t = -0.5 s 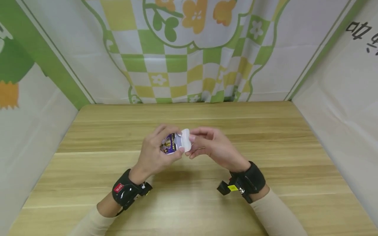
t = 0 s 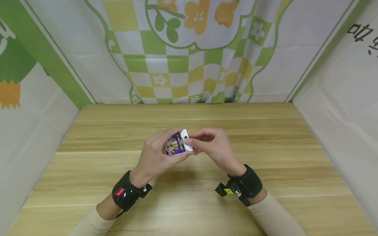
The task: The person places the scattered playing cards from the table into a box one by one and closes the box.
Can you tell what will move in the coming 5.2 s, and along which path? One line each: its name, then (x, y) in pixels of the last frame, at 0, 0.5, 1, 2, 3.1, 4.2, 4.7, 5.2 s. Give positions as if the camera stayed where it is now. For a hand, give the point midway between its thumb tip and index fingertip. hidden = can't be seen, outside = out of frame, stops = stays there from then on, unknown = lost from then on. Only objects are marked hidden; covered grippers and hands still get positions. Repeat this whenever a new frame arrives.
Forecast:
purple playing card box: (175, 144) (174, 145) (175, 146) (180, 149) (181, 149) (181, 150) (175, 146) (182, 159)
left hand: (182, 141) (183, 142) (183, 142) (187, 148) (187, 149) (187, 149) (181, 142) (190, 155)
right hand: (182, 140) (182, 139) (183, 139) (188, 144) (189, 143) (186, 144) (178, 144) (183, 148)

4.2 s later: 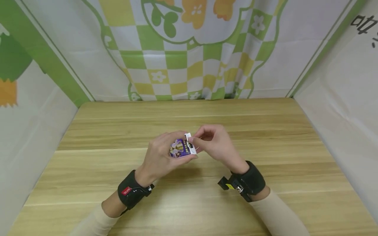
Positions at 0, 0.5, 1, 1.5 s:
purple playing card box: (180, 147) (175, 143) (181, 156) (199, 132)
left hand: (186, 146) (181, 139) (189, 152) (182, 140)
right hand: (185, 141) (177, 141) (182, 145) (202, 133)

